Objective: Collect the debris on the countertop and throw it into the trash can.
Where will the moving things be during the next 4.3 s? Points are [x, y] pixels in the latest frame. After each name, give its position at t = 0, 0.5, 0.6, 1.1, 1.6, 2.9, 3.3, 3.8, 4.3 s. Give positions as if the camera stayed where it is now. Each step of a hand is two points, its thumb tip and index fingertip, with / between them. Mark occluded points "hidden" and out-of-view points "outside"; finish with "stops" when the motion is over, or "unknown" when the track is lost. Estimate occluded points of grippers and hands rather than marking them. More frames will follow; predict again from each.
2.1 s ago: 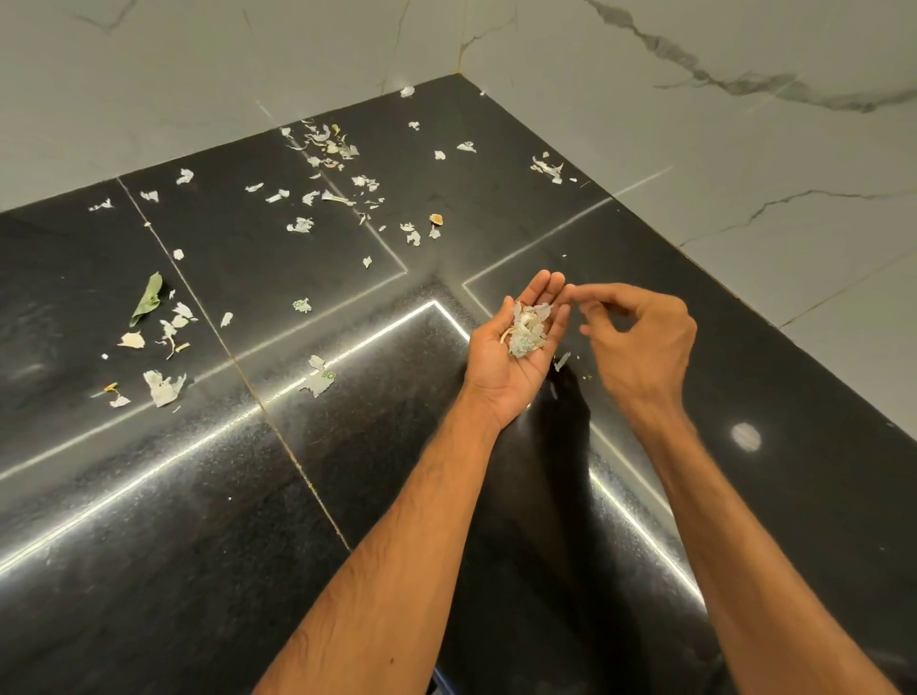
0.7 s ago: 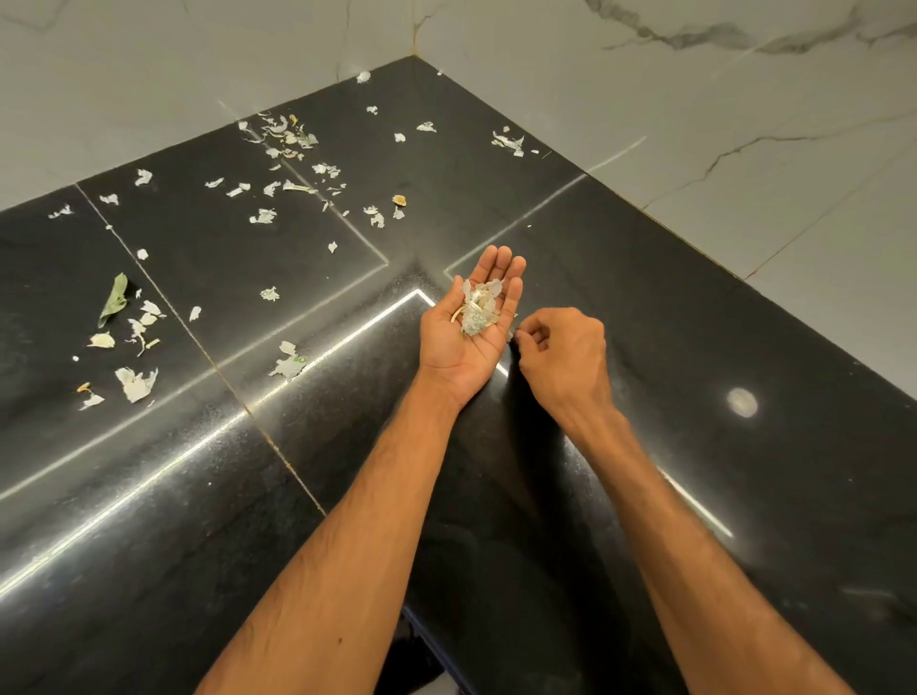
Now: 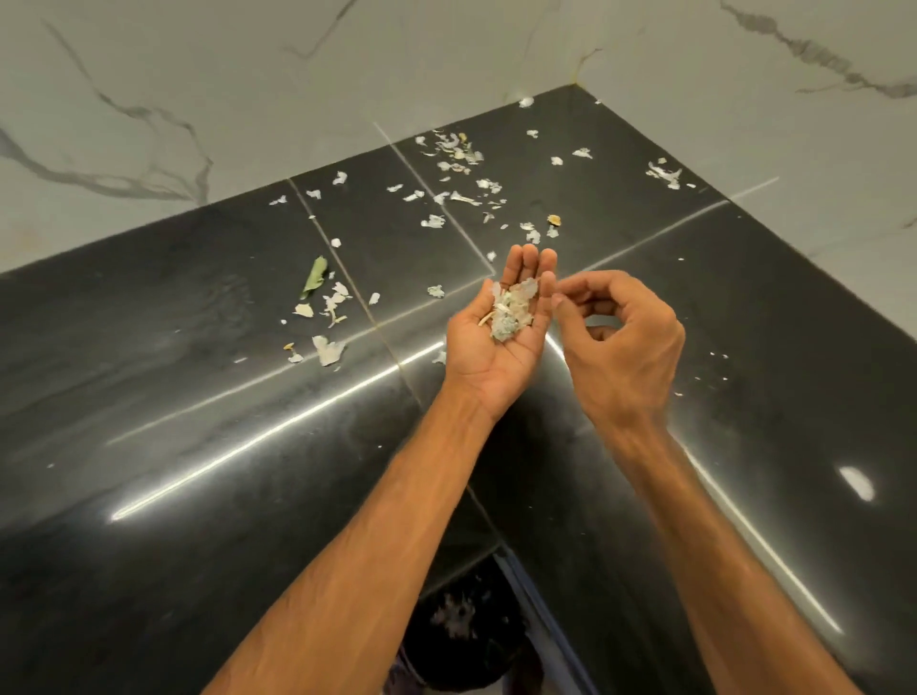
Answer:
bunch of garlic peels: [510, 310] [298, 335] [281, 335] [180, 318] [237, 306] [285, 294] [309, 300] [323, 320] [372, 339]
green leaf scrap: [315, 275] [315, 275] [315, 275] [315, 275] [315, 275] [315, 275] [412, 299] [426, 290] [442, 280]
left hand: [503, 288]/[531, 265] [285, 315]/[310, 290] [266, 316]/[292, 289] [170, 305]/[194, 275] [225, 288]/[242, 258] [274, 275]/[288, 247] [296, 281]/[314, 255] [309, 295]/[329, 268] [359, 315]/[384, 286]
right hand: [564, 291]/[566, 284] [382, 364]/[462, 320] [371, 339]/[447, 301] [237, 402]/[243, 348] [381, 321]/[419, 260] [415, 264]/[407, 257] [417, 351]/[397, 307] [452, 356]/[437, 356] [414, 289]/[421, 276]

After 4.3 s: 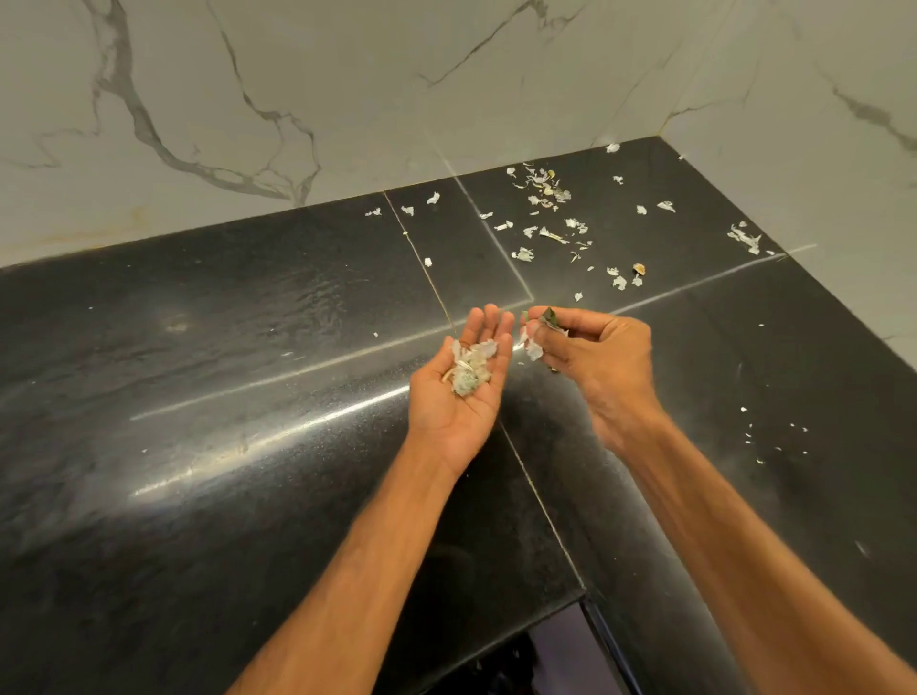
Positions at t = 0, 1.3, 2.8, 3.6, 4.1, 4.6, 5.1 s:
bunch of garlic peels: [470, 367] [505, 354] [566, 320] [616, 279] [614, 280] [631, 290] [620, 333]
green leaf scrap: [550, 320] [507, 332] [576, 301] [629, 261] [623, 263] [642, 273] [635, 319]
small clump of white peels: [744, 236] [744, 236] [744, 236] [741, 231] [720, 244] [695, 260] [664, 279]
left hand: [460, 341]/[489, 317] [494, 335]/[515, 305] [559, 294]/[588, 273] [612, 260]/[632, 237] [607, 262]/[632, 241] [624, 273]/[648, 252] [613, 311]/[644, 295]
right hand: [529, 327]/[535, 315] [607, 353]/[614, 342] [599, 291]/[597, 282] [722, 255]/[740, 236] [745, 243]/[737, 235] [784, 268]/[764, 271] [684, 281]/[683, 265]

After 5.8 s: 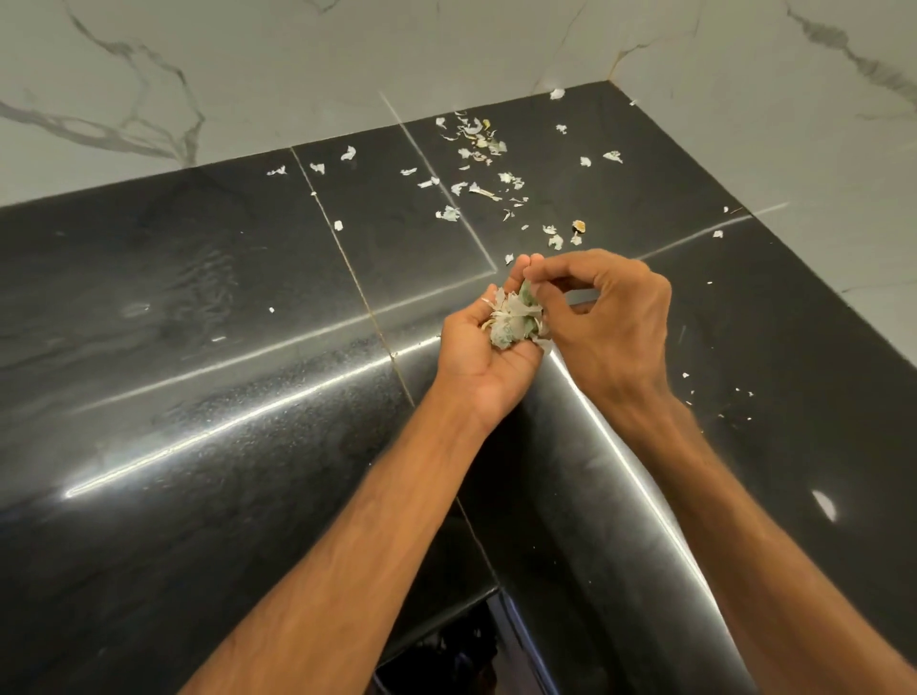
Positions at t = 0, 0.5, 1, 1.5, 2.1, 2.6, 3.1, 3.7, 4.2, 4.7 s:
bunch of garlic peels: [514, 318] [483, 314] [462, 307] [441, 319] [469, 476] outside [417, 642] [425, 628] stops
green leaf scrap: [529, 295] [489, 292] [461, 283] [435, 298] [467, 500] outside hidden hidden hidden hidden
peel bits with orange piece: [566, 234] [566, 234] [543, 259] [518, 288] [506, 563] outside outside hidden hidden hidden
left hand: [503, 292]/[531, 267] [465, 295]/[496, 266] [436, 286]/[464, 256] [410, 301]/[436, 269] [433, 490]/[472, 462] outside [392, 671]/[417, 655] [409, 651]/[424, 637] outside outside
right hand: [546, 285]/[528, 270] [585, 316]/[585, 282] [515, 248]/[535, 248] [547, 281]/[531, 273] [512, 572]/[518, 539] outside outside [442, 672]/[447, 662] outside outside

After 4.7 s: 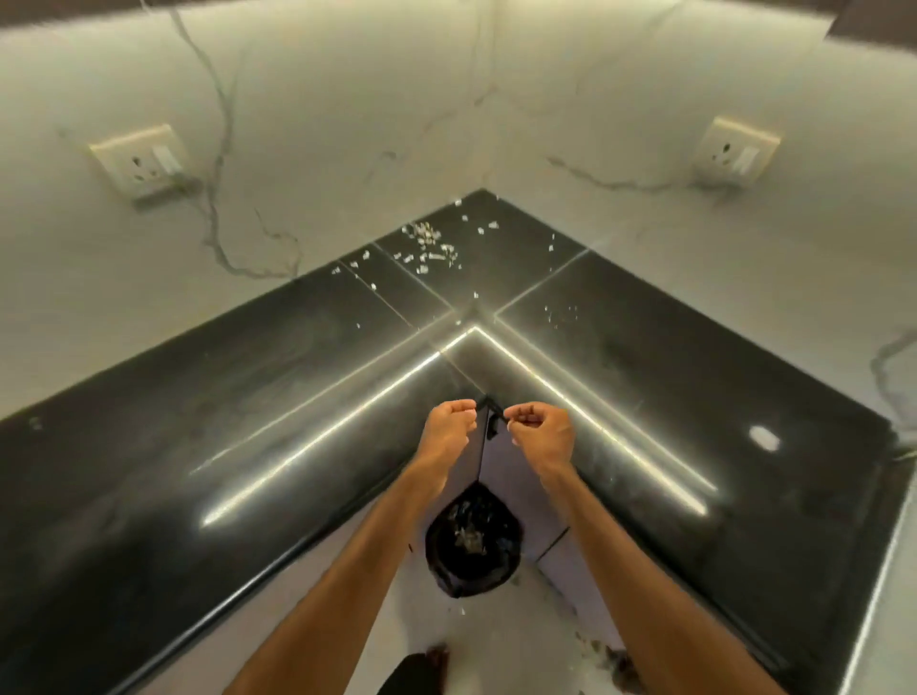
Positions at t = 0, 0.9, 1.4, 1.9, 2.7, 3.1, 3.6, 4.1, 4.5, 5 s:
left hand: [471, 419]/[476, 409] [469, 321]/[466, 318] [486, 343]/[436, 332] [490, 321]/[448, 310] [503, 284]/[472, 271] [458, 286]/[441, 269] [445, 282]/[426, 266] stops
right hand: [513, 431]/[505, 419] [526, 337]/[533, 324] [533, 337]/[545, 319] [536, 336]/[547, 321] [557, 308]/[589, 300] [493, 284]/[524, 282] [471, 281]/[501, 267] [531, 235]/[549, 226] [499, 247]/[514, 240] [492, 255]/[504, 242]

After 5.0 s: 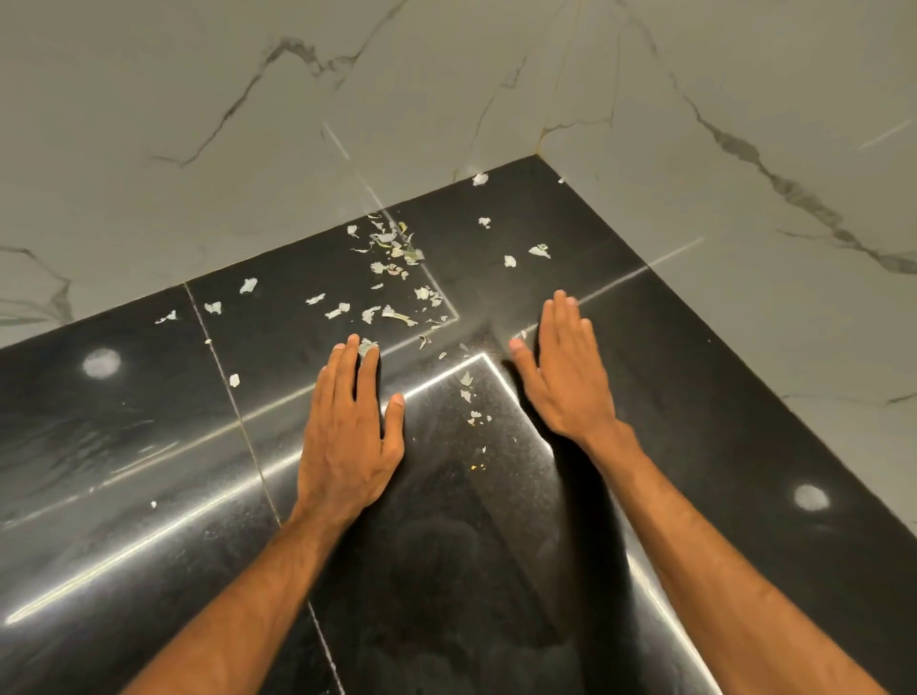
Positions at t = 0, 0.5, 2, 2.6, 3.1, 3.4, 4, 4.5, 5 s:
right hand: [519, 342]/[556, 302] [483, 210]/[513, 187] [454, 268]/[457, 247] [450, 258]/[444, 238] [479, 243]/[483, 227] [474, 295]/[458, 277] [533, 337]/[530, 303] [421, 365]/[479, 313] [510, 191]/[550, 178]

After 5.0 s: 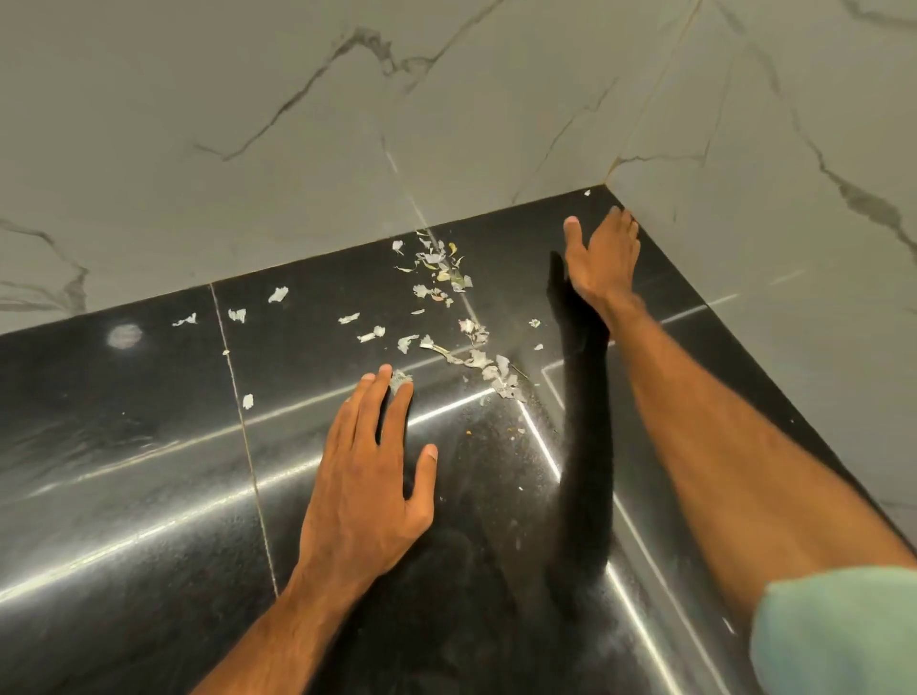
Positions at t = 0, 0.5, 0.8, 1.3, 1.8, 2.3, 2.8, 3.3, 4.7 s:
scattered white peel flakes: [450, 312] [450, 312] [422, 295] [433, 324] [433, 324] [433, 324] [433, 324] [444, 337] [441, 342]
left hand: [431, 450]/[401, 382] [431, 449]/[402, 383] [434, 448]/[401, 380] [420, 453]/[397, 387] [203, 350]/[103, 321] [352, 379]/[332, 317] [359, 351]/[361, 298] [421, 285]/[423, 234] [475, 250]/[491, 225]
right hand: [575, 222]/[619, 212] [490, 230]/[525, 209] [444, 330]/[441, 295] [484, 398]/[507, 364] [395, 422]/[444, 376] [413, 417]/[448, 386] [413, 414]/[456, 383] [526, 383]/[559, 366] [513, 377]/[537, 371]

